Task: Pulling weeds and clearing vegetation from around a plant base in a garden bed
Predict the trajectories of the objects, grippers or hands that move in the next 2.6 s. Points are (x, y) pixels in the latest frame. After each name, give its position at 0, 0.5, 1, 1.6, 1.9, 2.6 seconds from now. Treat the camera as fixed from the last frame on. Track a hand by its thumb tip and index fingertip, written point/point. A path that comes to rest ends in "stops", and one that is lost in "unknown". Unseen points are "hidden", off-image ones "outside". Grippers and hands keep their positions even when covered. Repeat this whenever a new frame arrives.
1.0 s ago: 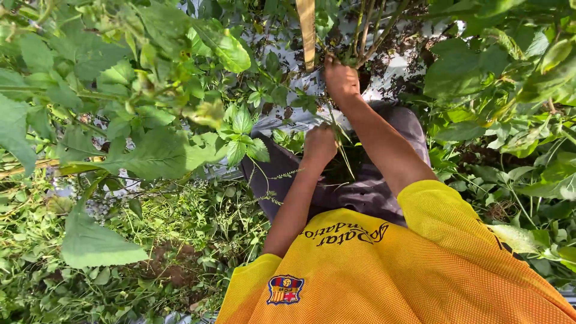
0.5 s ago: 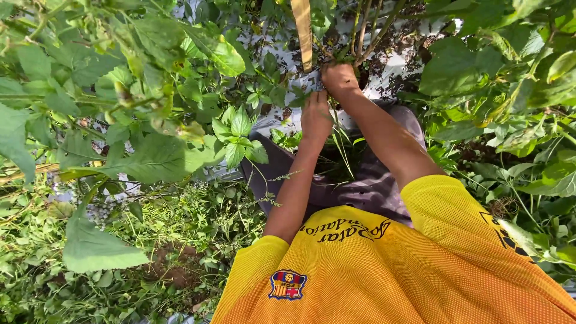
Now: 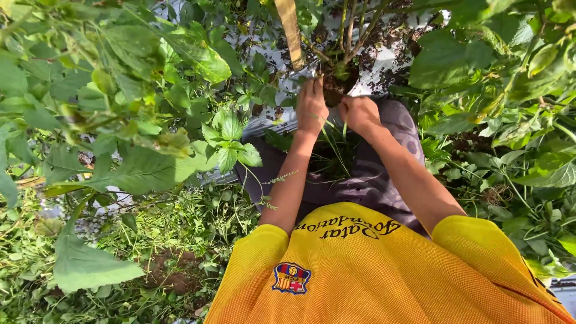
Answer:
small weed with soily roots: (321, 79) (327, 87) (332, 88) (347, 85) (338, 135) hidden
left hand: (317, 97)/(320, 81) (332, 102)/(330, 94) (333, 91)/(331, 93) (345, 81)/(349, 79) (341, 132)/(339, 129) (302, 168)/(305, 158)
right hand: (339, 104)/(341, 106) (359, 61)/(362, 51) (365, 63)/(363, 68) (378, 100)/(379, 100) (363, 106)/(364, 108) (306, 105)/(302, 82)

